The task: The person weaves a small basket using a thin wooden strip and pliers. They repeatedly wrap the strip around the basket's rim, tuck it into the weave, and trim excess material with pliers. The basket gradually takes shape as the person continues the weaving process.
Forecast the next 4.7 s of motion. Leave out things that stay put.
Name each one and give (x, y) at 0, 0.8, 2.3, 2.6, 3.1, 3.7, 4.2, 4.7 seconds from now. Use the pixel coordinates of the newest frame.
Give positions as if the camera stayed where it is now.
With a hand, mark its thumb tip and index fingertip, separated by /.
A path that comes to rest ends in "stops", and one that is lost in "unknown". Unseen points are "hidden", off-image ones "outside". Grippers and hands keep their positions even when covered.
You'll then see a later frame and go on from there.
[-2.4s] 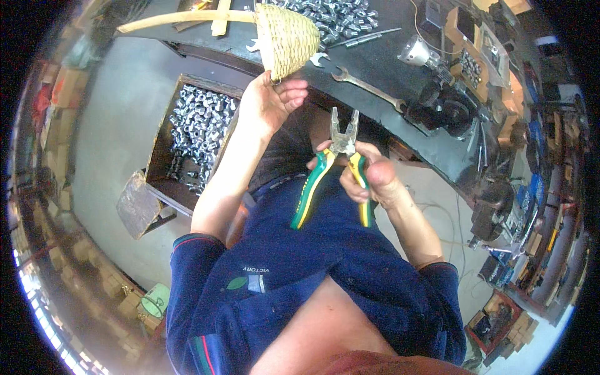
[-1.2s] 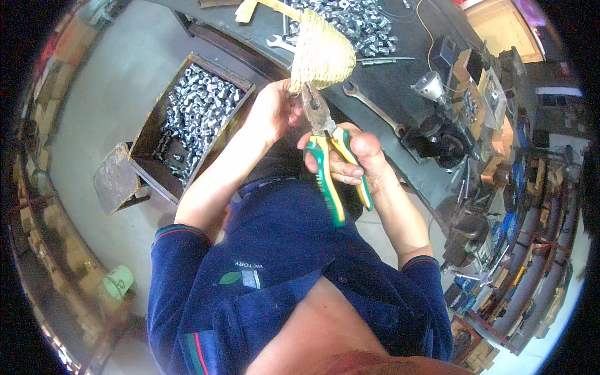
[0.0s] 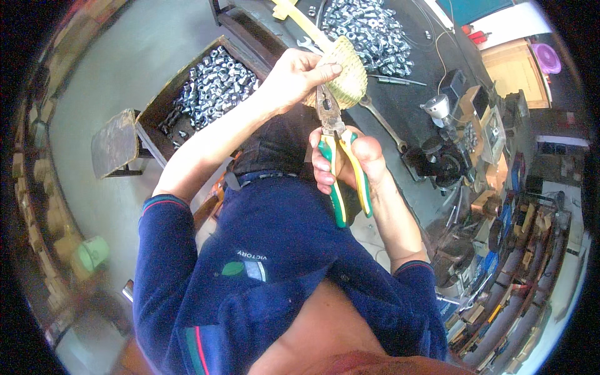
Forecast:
woven bamboo basket ladle with long handle: (343, 73) (348, 102) (317, 80) (322, 75) (327, 92) (351, 84) (384, 35) (419, 37)
green and yellow pliers: (337, 145) (346, 153) (326, 156) (328, 155) (341, 150) (350, 166) (361, 137) (424, 139)
left hand: (340, 71)/(344, 77) (327, 111)/(332, 97) (324, 107)/(322, 95) (317, 104)/(316, 94) (327, 111)/(326, 103) (336, 46)/(354, 54) (340, 1)/(381, 3) (379, 40)/(397, 31)
right hand: (361, 142)/(313, 145) (357, 140)/(322, 145) (350, 143)/(309, 135) (356, 147)/(310, 136) (353, 144)/(319, 146) (364, 174)/(327, 162) (380, 143)/(342, 120) (442, 143)/(393, 117)

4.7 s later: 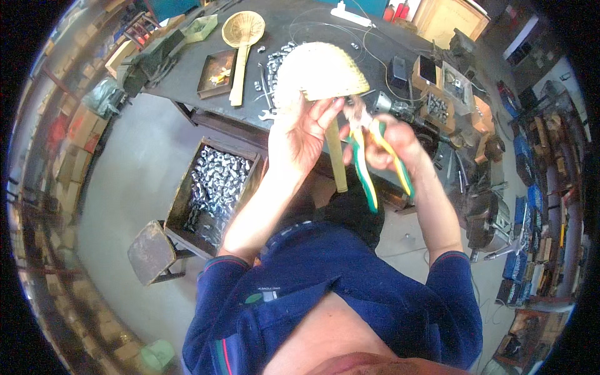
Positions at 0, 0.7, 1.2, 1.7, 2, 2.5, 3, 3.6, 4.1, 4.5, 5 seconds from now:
woven bamboo basket ladle with long handle: (319, 73) (341, 106) (344, 111) (344, 124) (346, 145) (346, 151) (345, 145) (350, 145) (340, 183) (343, 186) (318, 171)
green and yellow pliers: (369, 141) (367, 177) (366, 180) (368, 188) (366, 206) (366, 208) (367, 208) (377, 202) (372, 235) (370, 236) (383, 236)
left hand: (293, 97)/(305, 78) (326, 117)/(339, 111) (332, 127)/(346, 128) (337, 140)/(351, 142) (344, 163)/(356, 164) (342, 170)/(350, 167) (312, 174)/(311, 159) (334, 178)/(356, 155) (336, 208)/(361, 189) (338, 208)/(360, 190) (313, 181)/(321, 160)
right hand: (380, 135)/(343, 139) (360, 193)/(350, 176) (400, 174)/(339, 182) (397, 177)/(342, 188) (382, 198)/(345, 205) (381, 197)/(344, 205) (383, 196)/(347, 204) (392, 192)/(359, 205) (372, 224)/(357, 242) (369, 227)/(356, 244) (390, 226)/(370, 237)

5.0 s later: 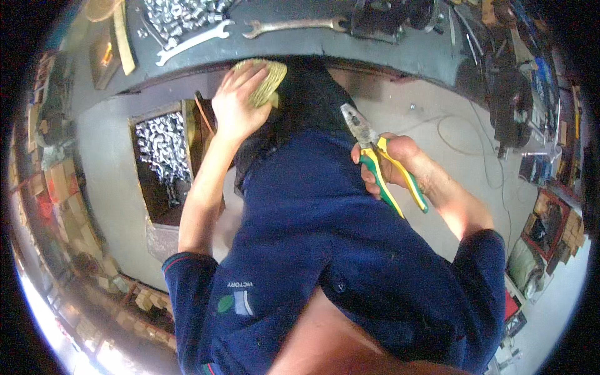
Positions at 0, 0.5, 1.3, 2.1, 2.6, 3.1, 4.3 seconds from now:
woven bamboo basket ladle with long handle: (259, 82) (263, 83) (279, 89) (279, 84) (282, 85) stops
green and yellow pliers: (376, 152) (377, 113) (332, 125) (325, 122) (323, 131) (322, 134) (325, 138)
left hand: (258, 96)/(256, 66) (268, 103)/(252, 68) (288, 110)/(270, 75) (284, 107)/(275, 68) (284, 107)/(297, 77) stops
right hand: (384, 138)/(359, 155) (375, 116)/(347, 108) (329, 105)/(314, 144) (323, 104)/(311, 140) (321, 112)/(307, 145) (323, 116)/(308, 148) (322, 125)/(311, 152)

